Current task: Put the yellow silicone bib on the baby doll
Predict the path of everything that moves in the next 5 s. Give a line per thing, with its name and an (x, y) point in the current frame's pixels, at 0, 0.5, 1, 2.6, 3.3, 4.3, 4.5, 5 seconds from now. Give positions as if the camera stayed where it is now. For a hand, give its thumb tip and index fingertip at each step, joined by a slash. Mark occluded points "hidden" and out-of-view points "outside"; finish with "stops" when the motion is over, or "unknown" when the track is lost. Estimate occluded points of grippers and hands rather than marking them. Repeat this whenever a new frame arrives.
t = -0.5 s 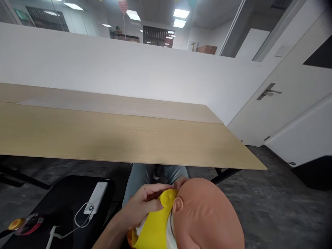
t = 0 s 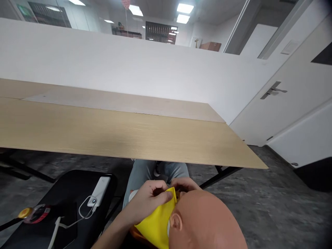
baby doll: (189, 225) (182, 230) (182, 230) (179, 227) (176, 225) (176, 223) (175, 220) (174, 215)
yellow silicone bib with orange pocket: (156, 223) (156, 225) (155, 223) (152, 220) (151, 221) (147, 226) (146, 226) (145, 223)
left hand: (171, 194)/(165, 201) (170, 198)/(167, 204) (169, 198)/(168, 199) (169, 198)/(169, 203) (161, 198)/(159, 204) (157, 210)/(152, 210) (150, 221)/(145, 216) (154, 220)/(149, 210)

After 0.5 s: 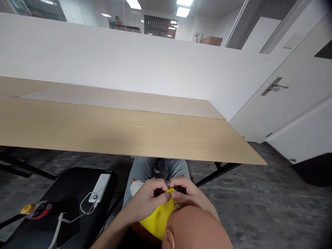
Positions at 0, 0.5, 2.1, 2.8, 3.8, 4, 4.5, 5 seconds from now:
baby doll: (182, 225) (182, 224) (179, 222) (176, 220) (176, 218) (175, 215) (174, 210) (174, 204)
yellow silicone bib with orange pocket: (156, 220) (155, 218) (153, 216) (151, 216) (147, 221) (146, 221) (145, 218) (149, 211)
left hand: (170, 194)/(167, 200) (169, 194)/(168, 195) (168, 194)/(169, 198) (161, 194)/(159, 200) (157, 206)/(152, 206) (150, 216)/(145, 211) (154, 215)/(149, 206) (154, 195)/(159, 195)

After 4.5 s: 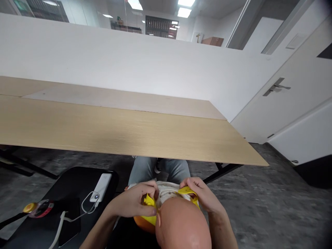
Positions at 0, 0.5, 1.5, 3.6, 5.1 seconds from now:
baby doll: (175, 211) (176, 204) (167, 182) (169, 119) (169, 120)
yellow silicone bib with orange pocket: (146, 219) (150, 212) (157, 205) (166, 129) (166, 126)
left hand: (156, 215)/(151, 207) (155, 195)/(160, 195) (155, 181)/(155, 176) (164, 111)/(158, 116) (155, 116)/(156, 114)
right hand: (185, 179)/(181, 191) (188, 199)/(181, 186) (179, 185)/(175, 179) (181, 115)/(178, 116) (181, 116)/(180, 113)

